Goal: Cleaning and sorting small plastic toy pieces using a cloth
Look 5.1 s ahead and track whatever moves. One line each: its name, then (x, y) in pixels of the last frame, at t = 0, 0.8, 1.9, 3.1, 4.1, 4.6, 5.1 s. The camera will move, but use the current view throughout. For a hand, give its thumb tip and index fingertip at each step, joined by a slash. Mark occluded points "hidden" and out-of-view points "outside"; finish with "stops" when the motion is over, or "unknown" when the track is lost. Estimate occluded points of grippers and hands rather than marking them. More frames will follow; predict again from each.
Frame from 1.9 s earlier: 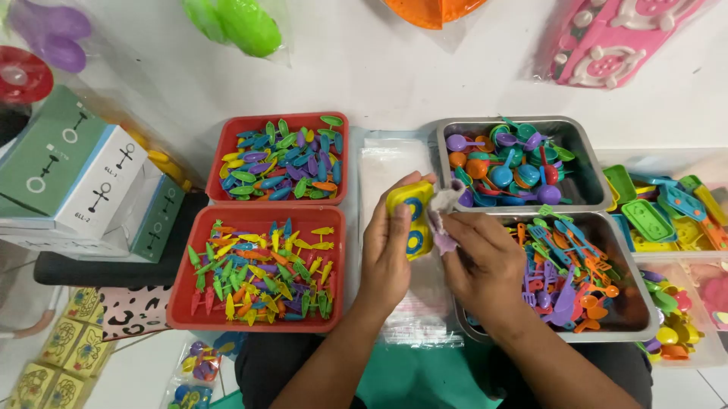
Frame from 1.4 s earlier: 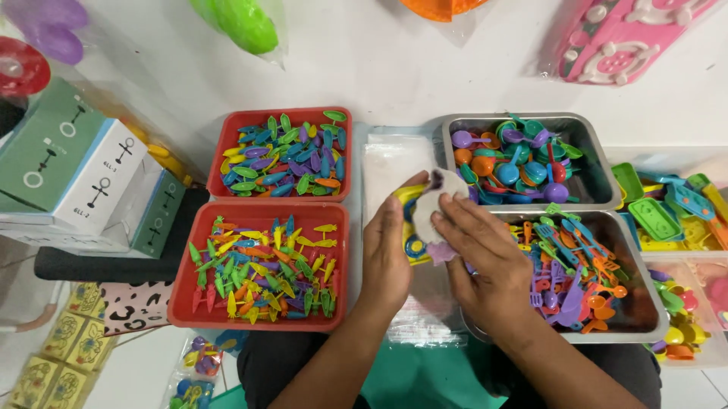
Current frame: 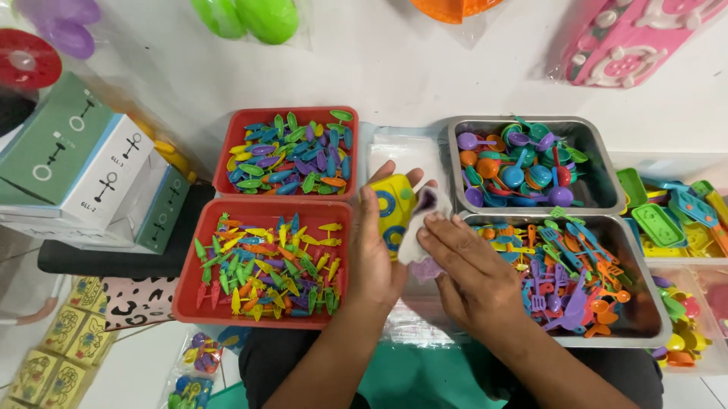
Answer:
yellow toy stove with blue burners: (392, 214) (435, 204) (422, 216) (426, 224) (433, 213) (450, 215) (442, 213)
gray and purple cloth: (422, 233) (485, 243) (489, 249) (480, 244) (437, 266) (453, 262) (449, 273)
left hand: (362, 191)/(392, 164) (401, 210)/(373, 159) (407, 200)/(435, 183) (456, 248)/(452, 217) (412, 204)/(455, 216) (442, 211)/(481, 241) (419, 204)/(454, 185)
right hand: (442, 258)/(417, 236) (467, 218)/(470, 223) (488, 216)/(495, 216) (478, 236)/(490, 231) (457, 276)/(425, 238) (461, 262)/(439, 239) (450, 270)/(433, 251)

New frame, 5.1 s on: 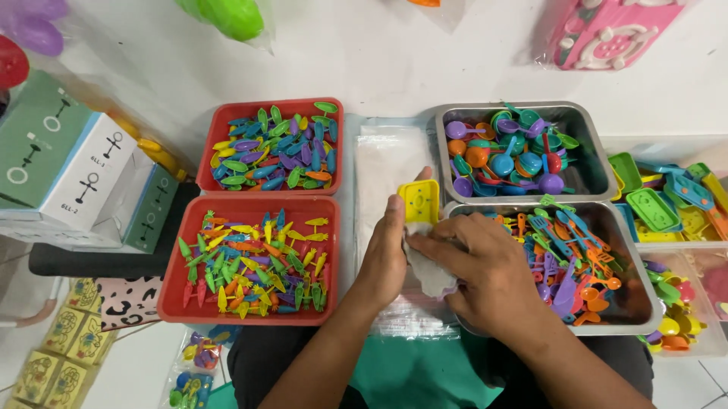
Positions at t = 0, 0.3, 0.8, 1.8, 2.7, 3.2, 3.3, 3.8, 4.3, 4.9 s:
yellow toy stove with blue burners: (420, 206) (420, 210) (422, 210) (431, 231) (422, 233) (428, 209) (431, 211) (411, 220) (406, 215) (408, 207)
gray and purple cloth: (430, 266) (433, 268) (429, 266) (447, 244) (462, 240) (460, 244) (450, 256) (436, 241) (437, 249) (425, 274)
left hand: (395, 197)/(433, 176) (396, 203)/(431, 174) (392, 202)/(439, 182) (429, 210)/(468, 202) (405, 213)/(439, 185) (413, 225)/(429, 175) (419, 229)/(430, 176) (393, 200)/(438, 197) (382, 196)/(426, 191) (383, 229)/(420, 173)
right hand: (432, 263)/(414, 244) (423, 259)/(409, 243) (421, 261)/(412, 239) (445, 241)/(433, 218) (453, 239)/(438, 214) (443, 231)/(431, 215) (442, 229)/(432, 219) (448, 239)/(425, 218) (433, 245)/(417, 229) (416, 251)/(415, 233)

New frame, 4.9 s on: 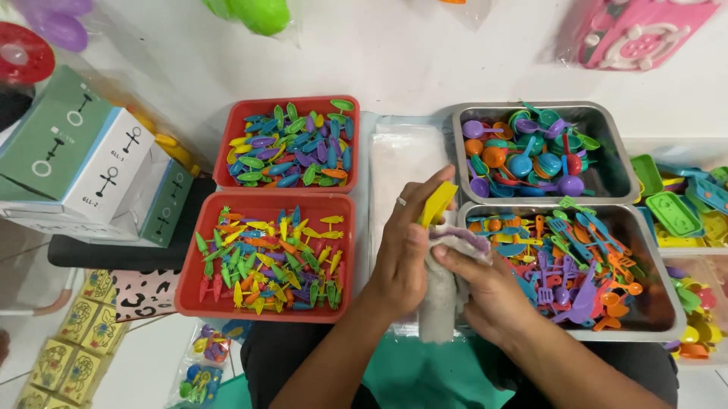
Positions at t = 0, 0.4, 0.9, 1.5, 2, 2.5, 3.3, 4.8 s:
yellow toy stove with blue burners: (436, 206) (413, 204) (419, 204) (420, 204) (431, 201) (446, 206) (431, 220) hidden
gray and purple cloth: (444, 275) (455, 254) (451, 255) (448, 263) (449, 252) (458, 259) (483, 242) (435, 253)
left hand: (410, 228)/(447, 171) (380, 199)/(419, 162) (388, 200)/(419, 160) (385, 203)/(419, 166) (399, 206)/(437, 170) (421, 215)/(454, 181) (397, 206)/(442, 177) (401, 199)/(449, 184)
right hand: (436, 251)/(435, 232) (457, 256)/(439, 229) (450, 265)/(430, 232) (437, 264)/(423, 242) (454, 261)/(435, 224) (457, 263)/(442, 227) (474, 227)/(474, 203) (455, 275)/(426, 218)

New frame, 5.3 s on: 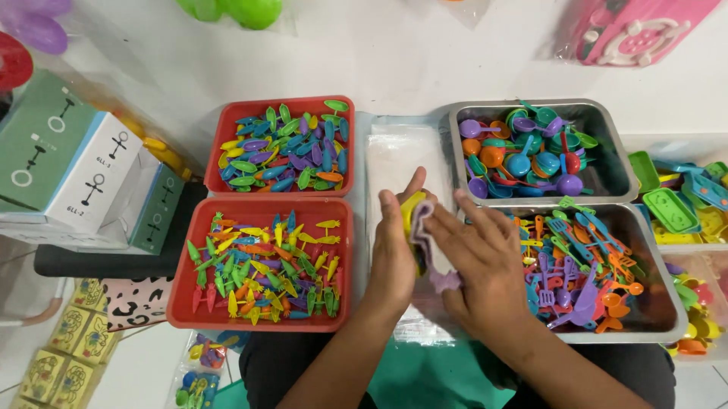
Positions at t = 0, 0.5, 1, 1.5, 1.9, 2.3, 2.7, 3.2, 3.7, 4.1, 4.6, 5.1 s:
yellow toy stove with blue burners: (411, 222) (436, 205) (410, 213) (382, 220) (420, 233) (405, 223) (391, 214) (417, 203) (439, 182) (411, 192) (397, 187) (397, 187)
gray and purple cloth: (433, 247) (443, 247) (424, 274) (413, 273) (444, 249) (450, 255) (414, 261) (448, 248) (541, 188) (556, 184) (492, 246) (487, 255)
left hand: (382, 194)/(423, 171) (398, 198)/(448, 181) (365, 199)/(416, 162) (308, 201)/(372, 156) (359, 195)/(432, 168) (420, 207)/(439, 264) (343, 193)/(405, 182) (403, 194)/(414, 180) (438, 200)/(437, 174) (415, 203)/(417, 179) (493, 260)/(461, 186) (490, 243)/(466, 259)
right hand: (452, 279)/(423, 220) (454, 257)/(432, 223) (437, 281)/(409, 246) (412, 305)/(403, 260) (452, 256)/(437, 221) (460, 264)/(434, 220) (435, 274)/(404, 236) (489, 277)/(441, 218) (565, 173)/(557, 178) (565, 167)/(562, 167) (493, 236)/(487, 209) (486, 240)/(493, 224)

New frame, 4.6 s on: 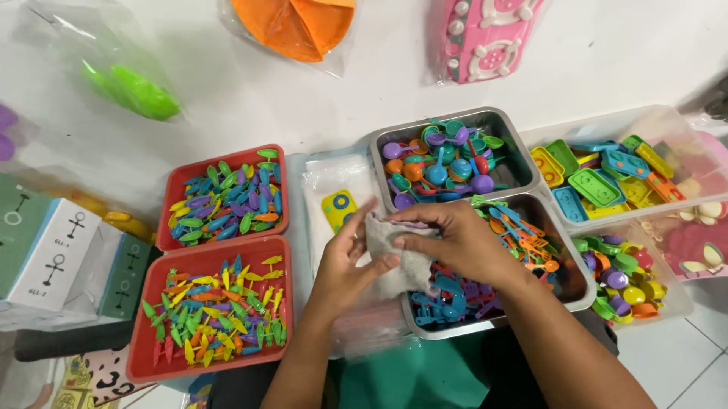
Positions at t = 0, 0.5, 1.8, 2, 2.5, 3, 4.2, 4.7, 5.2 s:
gray and purple cloth: (400, 252) (398, 261) (354, 223) (352, 228) (365, 229) (347, 222) (365, 232) stops
small yellow toy pot: hidden hidden hidden (641, 282) (500, 223) (350, 244) (382, 229) (378, 230) (385, 221)
left hand: (402, 264)/(373, 204) (393, 250)/(378, 268) (340, 225)/(334, 202) (338, 225)/(339, 212) (338, 226)/(358, 207) (328, 232)/(356, 215) (353, 237)/(362, 264) (350, 235)/(369, 254) (324, 253)/(369, 225)
right hand: (395, 243)/(385, 221) (399, 248)/(402, 232) (636, 287)/(655, 294) (632, 287)/(648, 294) (482, 240)/(489, 212) (351, 261)/(341, 224) (383, 248)/(406, 201) (375, 247)/(396, 211) (384, 242)/(385, 230)

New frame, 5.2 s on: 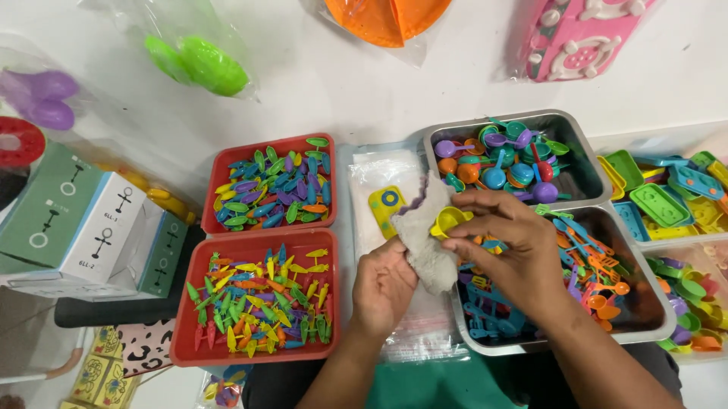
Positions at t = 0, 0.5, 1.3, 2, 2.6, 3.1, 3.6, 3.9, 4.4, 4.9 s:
gray and purple cloth: (427, 235) (417, 240) (423, 233) (423, 257) (427, 228) (422, 233) (425, 242) (429, 256) (426, 242) (422, 236)
small yellow toy pot: (449, 223) (433, 232) (443, 231) (445, 232) (441, 223) (440, 226) (444, 249) (440, 249) (437, 246) (438, 240)
left hand: (379, 250)/(427, 225) (424, 243)/(425, 226) (435, 243)/(430, 222) (421, 228)/(421, 239) (426, 241)/(429, 239) (427, 231)/(432, 228) (430, 240)/(426, 252) (432, 245)/(434, 253) (431, 239)/(428, 227) (421, 231)/(422, 220)
right hand: (446, 245)/(448, 232) (447, 240)/(435, 244) (439, 251)/(449, 218) (444, 246)/(448, 219) (440, 244)/(447, 212) (443, 247)/(445, 210) (442, 272)/(436, 227) (437, 266)/(430, 231) (426, 265)/(424, 234) (438, 259)/(443, 229)

